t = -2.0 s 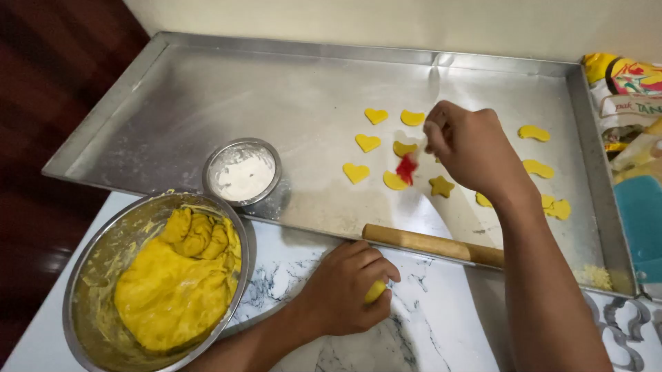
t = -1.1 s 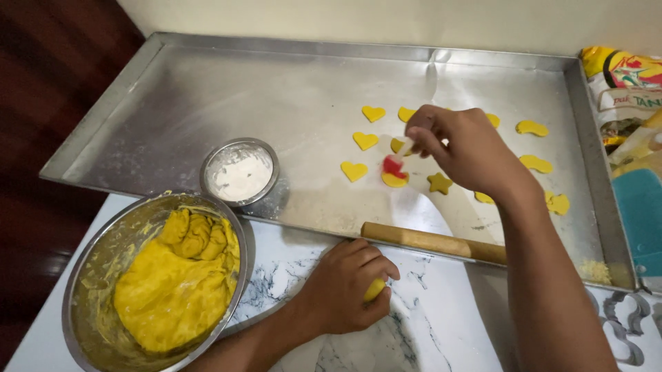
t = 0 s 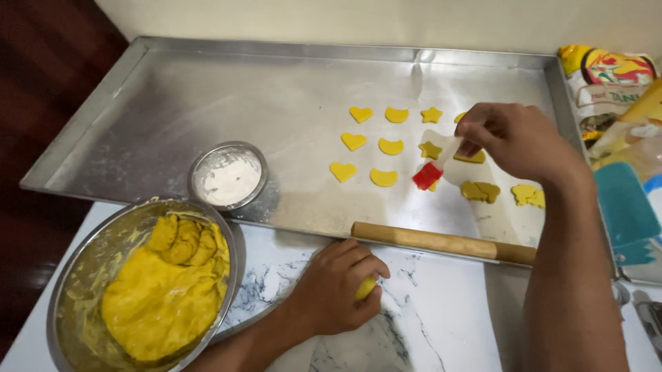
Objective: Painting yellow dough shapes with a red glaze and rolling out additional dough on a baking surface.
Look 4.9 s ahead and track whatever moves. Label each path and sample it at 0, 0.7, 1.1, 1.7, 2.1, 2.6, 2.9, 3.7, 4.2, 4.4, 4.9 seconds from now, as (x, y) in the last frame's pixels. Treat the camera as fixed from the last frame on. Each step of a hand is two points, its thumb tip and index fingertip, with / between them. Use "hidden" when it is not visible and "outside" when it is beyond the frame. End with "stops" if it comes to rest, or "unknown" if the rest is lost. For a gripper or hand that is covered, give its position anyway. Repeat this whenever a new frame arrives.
pastry brush with red bristles and clear handle: (442, 161) (445, 151) (433, 158) (449, 167) (451, 173) (454, 149) (466, 162) (490, 180) (504, 181) (525, 170) (517, 171)
right hand: (466, 125)/(464, 132) (467, 125)/(465, 128) (458, 131)/(456, 135) (469, 136)/(468, 141) (471, 142)/(471, 151) (474, 127)/(476, 129) (481, 132)/(482, 137) (521, 156)/(517, 160) (535, 153)/(533, 157) (554, 141)/(551, 149) (549, 141)/(544, 149)

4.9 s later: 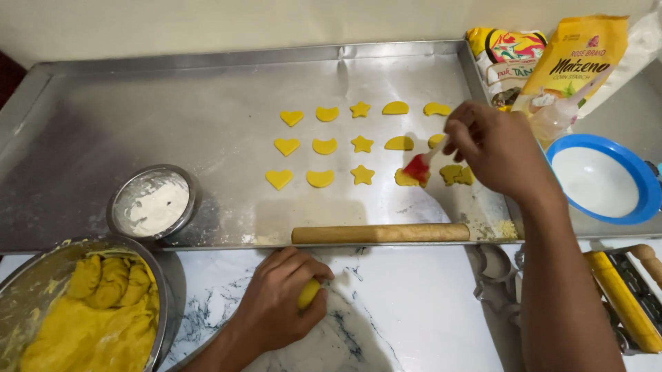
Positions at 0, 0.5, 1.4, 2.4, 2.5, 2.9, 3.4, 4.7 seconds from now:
pastry brush with red bristles and clear handle: (430, 155) (436, 150) (440, 152) (489, 145) (464, 153) (475, 150) (478, 157) (465, 160)
right hand: (450, 123)/(450, 131) (468, 120)/(463, 124) (458, 121)/(457, 127) (515, 115)/(518, 120) (493, 124)/(492, 128) (506, 122)/(506, 126) (495, 132)/(494, 128) (487, 127)/(491, 130)

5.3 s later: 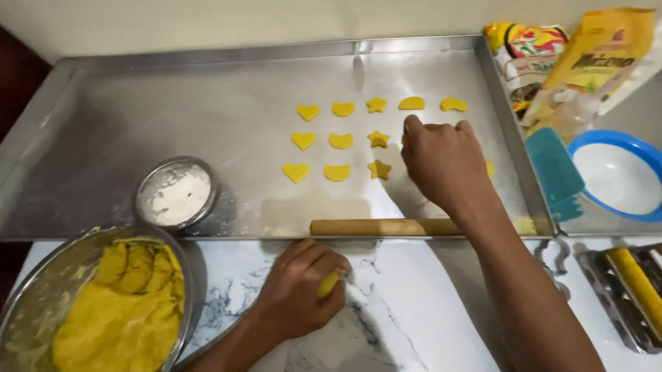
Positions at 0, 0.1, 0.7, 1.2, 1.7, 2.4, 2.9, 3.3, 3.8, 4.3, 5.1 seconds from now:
pastry brush with red bristles and clear handle: (389, 158) (373, 158) (276, 163) (392, 156) (483, 157) (293, 118) (337, 130) (410, 127) (477, 127) (372, 80) (341, 96)
right hand: (408, 142)/(415, 142) (381, 143)/(390, 140) (280, 129)/(284, 135) (403, 126)/(408, 131) (511, 128)/(518, 131) (305, 86)/(309, 95) (347, 96)/(352, 103) (423, 93)/(427, 102) (500, 92)/(502, 105) (393, 44)/(394, 50) (353, 60)/(358, 70)

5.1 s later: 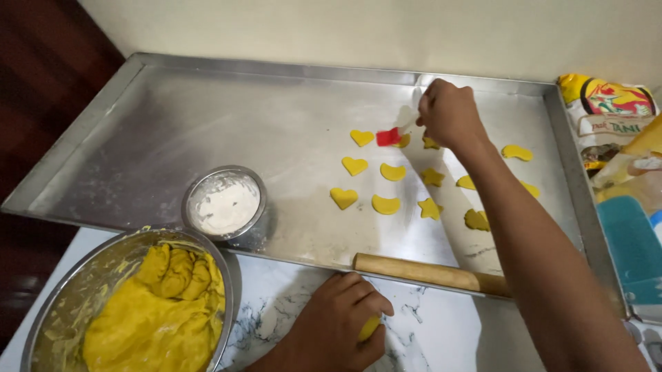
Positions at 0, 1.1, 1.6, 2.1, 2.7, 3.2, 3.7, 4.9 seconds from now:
pastry brush with red bristles and clear handle: (403, 129) (572, 150) (360, 115) (435, 131) (527, 140) (439, 133) (347, 127) (546, 139)
right hand: (423, 95)/(426, 106) (588, 109)/(593, 115) (377, 87)/(378, 93) (454, 100)/(457, 108) (559, 107)/(560, 116) (487, 106)/(495, 103) (349, 92)/(355, 98) (555, 107)/(569, 110)

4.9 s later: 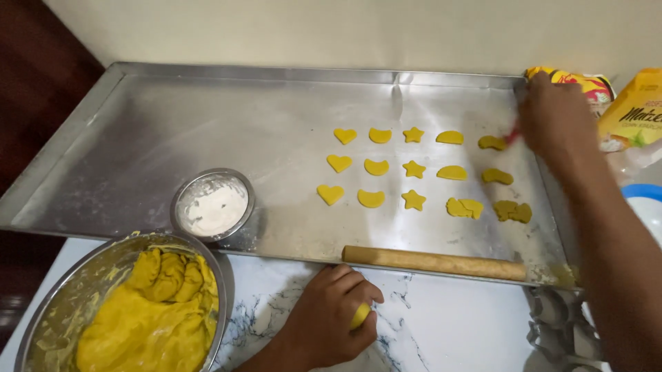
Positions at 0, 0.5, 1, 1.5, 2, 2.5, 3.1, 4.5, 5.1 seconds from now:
pastry brush with red bristles and clear handle: (517, 127) (343, 152) (447, 161) (530, 164) (331, 182) (428, 191) (523, 199) outside outside
small ball of yellow dough: (359, 315) (358, 317) (357, 318) (356, 319) (356, 321) (356, 322) (359, 323) (387, 327) (430, 352)
left hand: (370, 318)/(372, 306) (369, 321)/(370, 308) (368, 321)/(371, 308) (366, 323)/(371, 310) (366, 323)/(369, 311) (367, 323)/(371, 311) (370, 325)/(374, 312) (376, 305)/(400, 301) outside/(437, 327)
right hand: (523, 96)/(536, 99) (355, 131)/(357, 137) (468, 133)/(469, 138) (541, 135)/(550, 138) (345, 156)/(345, 162) (451, 168)/(452, 171) (555, 176)/(560, 182) outside (436, 329)/(437, 321)

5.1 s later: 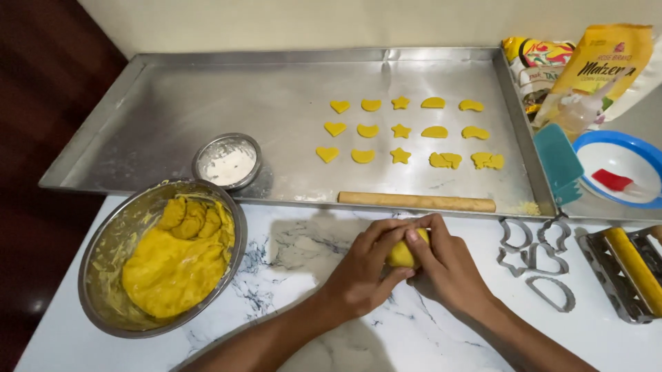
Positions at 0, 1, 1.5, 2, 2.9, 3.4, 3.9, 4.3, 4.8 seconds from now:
left hand: (412, 272)/(409, 225) (409, 269)/(407, 220) (417, 275)/(413, 235) (416, 274)/(413, 241) (411, 261)/(401, 247) (409, 257)/(399, 234) (407, 256)/(403, 230) (414, 261)/(403, 240) (421, 269)/(410, 244)
right hand: (410, 230)/(413, 232) (409, 257)/(422, 254) (404, 258)/(413, 242) (409, 263)/(416, 251) (410, 253)/(410, 226) (422, 246)/(413, 232) (410, 261)/(412, 226) (415, 254)/(415, 235) (425, 249)/(423, 242)

